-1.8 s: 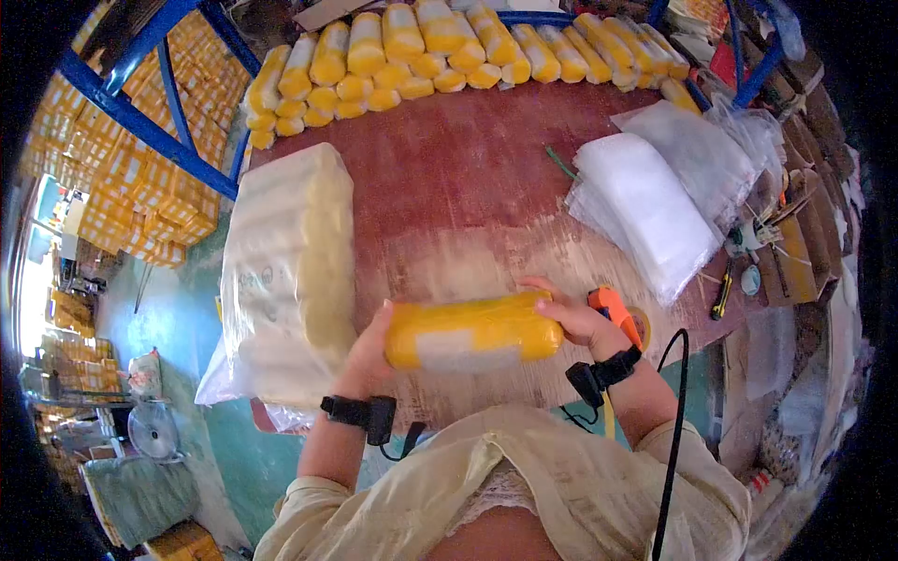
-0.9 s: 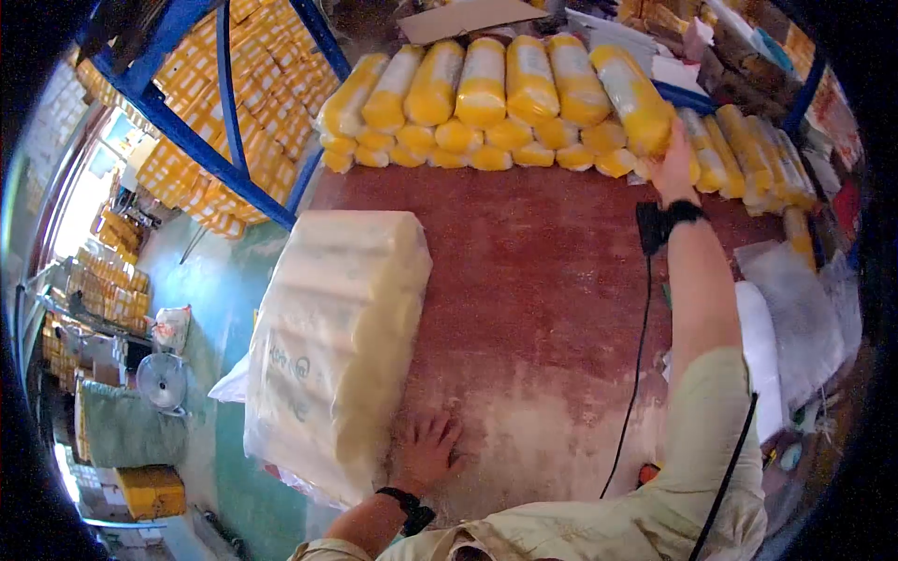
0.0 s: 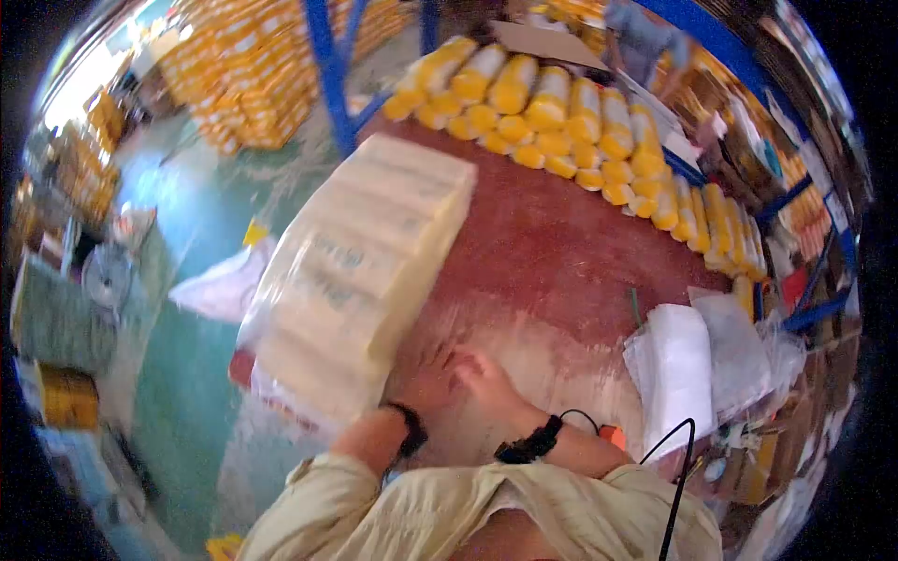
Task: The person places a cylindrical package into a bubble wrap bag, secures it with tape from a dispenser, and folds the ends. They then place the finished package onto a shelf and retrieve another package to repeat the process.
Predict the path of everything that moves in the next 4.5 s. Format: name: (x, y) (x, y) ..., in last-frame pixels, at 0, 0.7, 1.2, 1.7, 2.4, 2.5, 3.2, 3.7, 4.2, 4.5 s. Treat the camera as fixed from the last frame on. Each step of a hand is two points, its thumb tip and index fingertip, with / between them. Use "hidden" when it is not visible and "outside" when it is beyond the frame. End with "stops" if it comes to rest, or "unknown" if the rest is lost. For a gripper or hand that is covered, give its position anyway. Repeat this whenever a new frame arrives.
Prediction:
cream-colored film roll: hidden (306, 385) (302, 373) (250, 405) (666, 502) (677, 525) outside (628, 553) (652, 526) (627, 502)
bubble wrap bag: (678, 372) (678, 372) (678, 372) (678, 372) (678, 372) (678, 372) (677, 383) (676, 384) (671, 382) (597, 373)
left hand: (460, 379)/(460, 348) (275, 367)/(271, 359) (279, 373)/(304, 370) (201, 400)/(232, 369) (574, 480)/(595, 461) (617, 458)/(635, 443) (658, 447)/(674, 434) (687, 409)/(682, 404) (655, 411)/(654, 403) (579, 442)/(574, 437)
right hand: (463, 368)/(458, 351) (332, 439)/(322, 424) (308, 391)/(311, 355) (274, 461)/(261, 393) (678, 520)/(662, 503) (684, 548)/(671, 522) outside outside/(625, 555) (664, 548)/(650, 527) (648, 525)/(631, 494)

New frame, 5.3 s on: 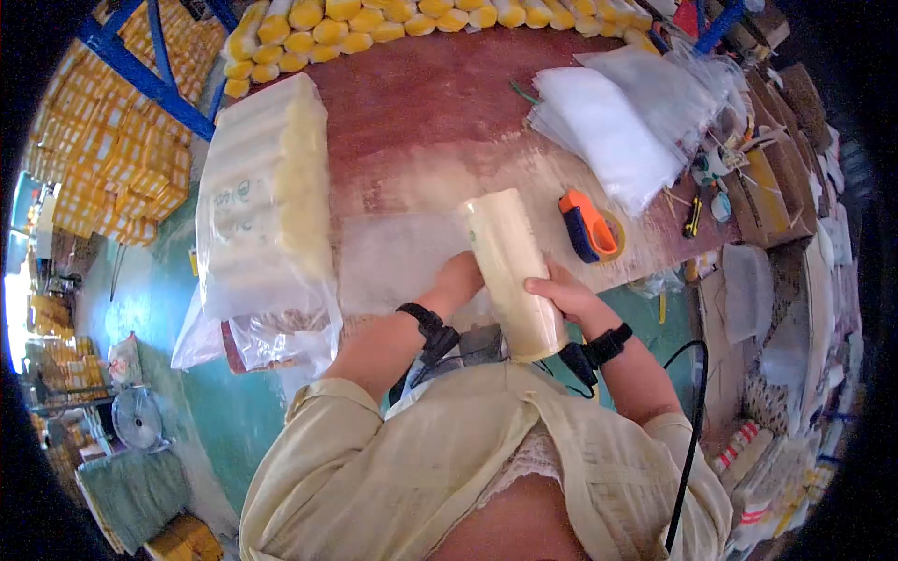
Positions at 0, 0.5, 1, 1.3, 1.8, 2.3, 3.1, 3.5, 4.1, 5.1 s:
cream-colored film roll: (515, 275) (528, 301) (516, 274) (490, 262) (485, 256) (478, 260) (431, 258) (425, 266) (466, 222) (433, 231)
bubble wrap bag: (404, 261) (434, 207) (466, 194) (425, 204) (429, 192) (423, 192) (413, 235) (423, 246) (465, 219) (436, 225)
left hand: (486, 270)/(483, 263) (496, 245)/(495, 241) (475, 269)/(482, 264) (468, 285)/(475, 279) (455, 276)/(445, 267) (458, 253)/(451, 244) (443, 297)/(474, 309) (357, 209)/(353, 179) (436, 233)/(435, 230) (386, 302)/(379, 291)
right hand: (529, 283)/(521, 254) (532, 317)/(539, 277) (528, 282)/(524, 256) (493, 272)/(509, 233) (477, 235)/(494, 232) (469, 245)/(479, 227) (458, 235)/(472, 248) (420, 219)/(442, 205) (483, 209)/(459, 173) (474, 212)/(469, 210)

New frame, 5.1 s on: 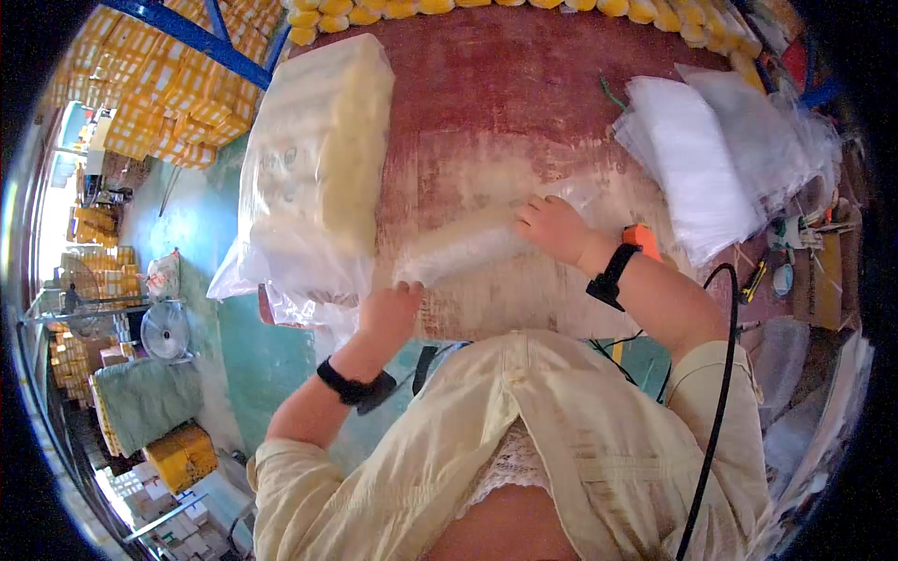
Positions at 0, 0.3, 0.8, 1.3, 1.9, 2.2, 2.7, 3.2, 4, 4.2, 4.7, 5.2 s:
cream-colored film roll: (480, 241) (498, 231) (491, 216) (498, 203) (483, 205) (479, 208) (479, 189) (482, 157) (486, 105) (487, 96) (492, 82) (494, 78)
bubble wrap bag: (484, 238) (502, 229) (499, 215) (505, 203) (489, 204) (484, 206) (481, 189) (484, 158) (493, 104) (493, 96) (499, 81) (501, 77)
orange and blue tape dispenser: (641, 241) (641, 241) (640, 258) (643, 262) (648, 261) (589, 260) (553, 254) (550, 232) (546, 205) (547, 191) (554, 150) (541, 148)
left hand: (416, 304)/(412, 290) (493, 252)/(505, 215) (499, 235)/(524, 222) (493, 220)/(521, 206) (487, 217)/(517, 201) (485, 220)/(519, 203) (484, 219)/(506, 174) (478, 187)/(500, 147) (482, 119)/(507, 88) (487, 92)/(492, 62) (486, 92)/(497, 65) (489, 82)/(495, 67)
right hand: (529, 231)/(524, 227) (531, 232)/(522, 227) (644, 269)/(656, 252) (639, 283)/(663, 267) (630, 278)/(655, 271) (581, 275)/(586, 267) (546, 248)/(541, 256) (545, 217)/(540, 227) (544, 180)/(536, 195) (542, 164)/(537, 180) (541, 122)/(533, 131) (529, 112)/(522, 118)

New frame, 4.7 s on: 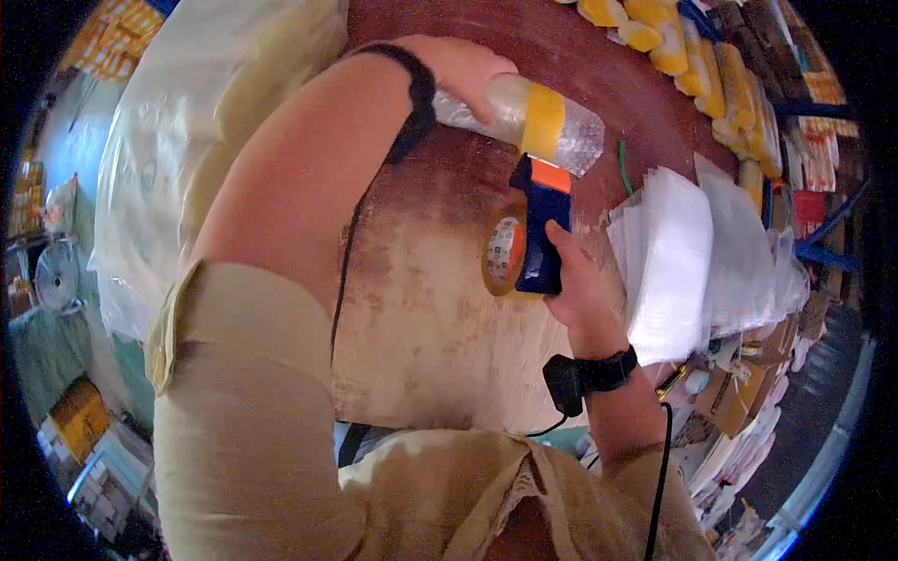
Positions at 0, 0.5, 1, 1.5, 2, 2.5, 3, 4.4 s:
cream-colored film roll: (494, 107) (497, 99) (476, 169) (439, 274) (436, 234) (450, 213) (440, 194) (442, 235)
bubble wrap bag: (505, 109) (508, 103) (490, 169) (448, 275) (445, 233) (457, 212) (446, 192) (448, 234)
orange and blue tape dispenser: (533, 229) (520, 212) (532, 259) (472, 393) (407, 353) (407, 337) (454, 352) (431, 336)
left hand: (480, 120)/(511, 83) (490, 106)/(504, 81) (481, 187)/(491, 150) (348, 310)/(375, 253) (369, 253)/(383, 207) (417, 236)/(412, 176) (400, 197)/(427, 159) (358, 290)/(365, 250)
right hand: (550, 220)/(530, 222) (533, 186)/(518, 186) (529, 226)/(522, 208) (477, 390)/(464, 378) (412, 348)/(408, 347) (407, 342)/(407, 347) (466, 359)/(456, 350) (434, 339)/(438, 334)

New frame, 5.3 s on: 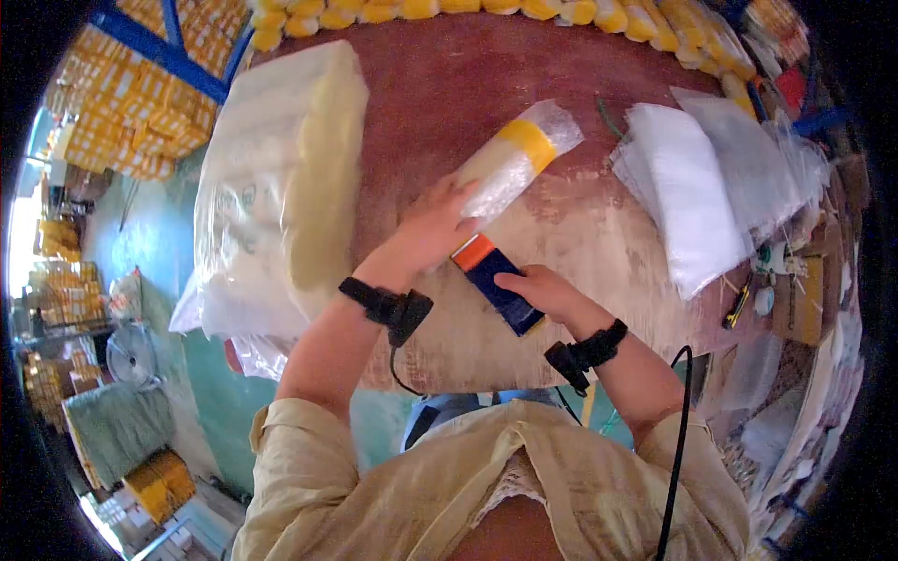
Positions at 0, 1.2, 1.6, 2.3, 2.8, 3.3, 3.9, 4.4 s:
cream-colored film roll: (494, 175) (449, 234) (436, 231) (463, 257) (445, 259) (424, 244) (413, 244) (413, 244)
bubble wrap bag: (500, 171) (452, 228) (440, 224) (468, 250) (451, 252) (430, 236) (416, 238) (416, 238)
orange and blue tape dispenser: (497, 283) (467, 336) (468, 329) (464, 363) (478, 374) (460, 364) (510, 356) (469, 342)
left hand: (465, 222)/(471, 181) (454, 259)/(446, 181) (423, 251)/(426, 181) (457, 283)/(440, 217) (441, 288)/(437, 211) (418, 282)/(412, 209) (410, 269)/(393, 207) (415, 270)/(400, 215)
right hand: (497, 280)/(503, 294) (470, 333)/(489, 337) (464, 322)/(487, 325) (452, 354)/(474, 348) (473, 372)/(489, 371) (449, 348)/(470, 351) (508, 348)/(524, 344) (451, 326)/(482, 318)

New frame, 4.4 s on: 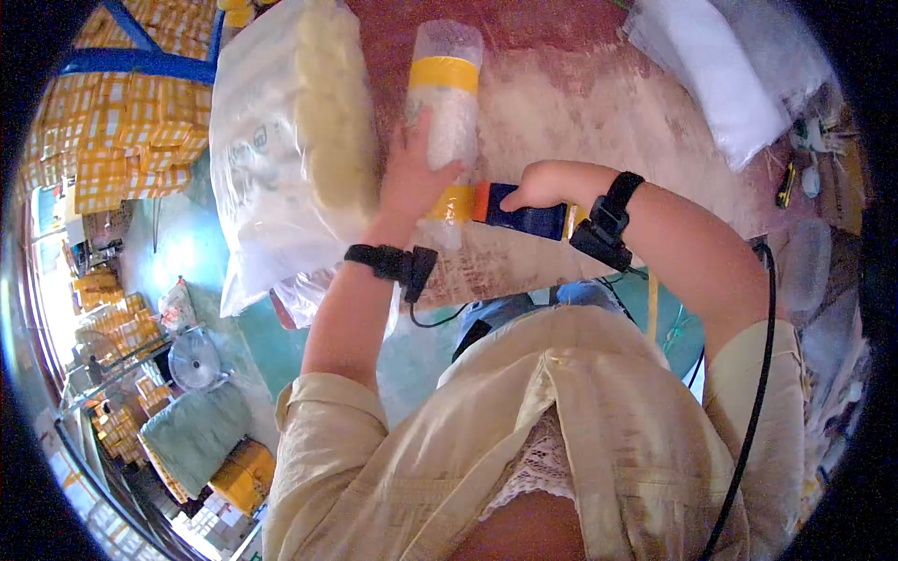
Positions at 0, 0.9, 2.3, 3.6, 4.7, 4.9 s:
cream-colored film roll: (441, 137) (424, 136) (464, 141) (505, 179) (511, 171) (529, 186)
bubble wrap bag: (442, 130) (425, 129) (462, 129) (506, 168) (515, 167) (532, 184)
orange and blue tape dispenser: (522, 212) (507, 218) (630, 185) (630, 185) (611, 149) (614, 148)
left hand: (449, 164)/(419, 110) (428, 149)/(396, 111) (449, 157)/(439, 135) (478, 170)/(477, 136) (508, 241)/(502, 165) (527, 245)/(521, 181)
right hand: (500, 211)/(532, 201) (493, 201)/(516, 214) (517, 230)/(507, 140) (533, 152)/(528, 141) (607, 190)/(612, 155) (606, 180)/(611, 147)

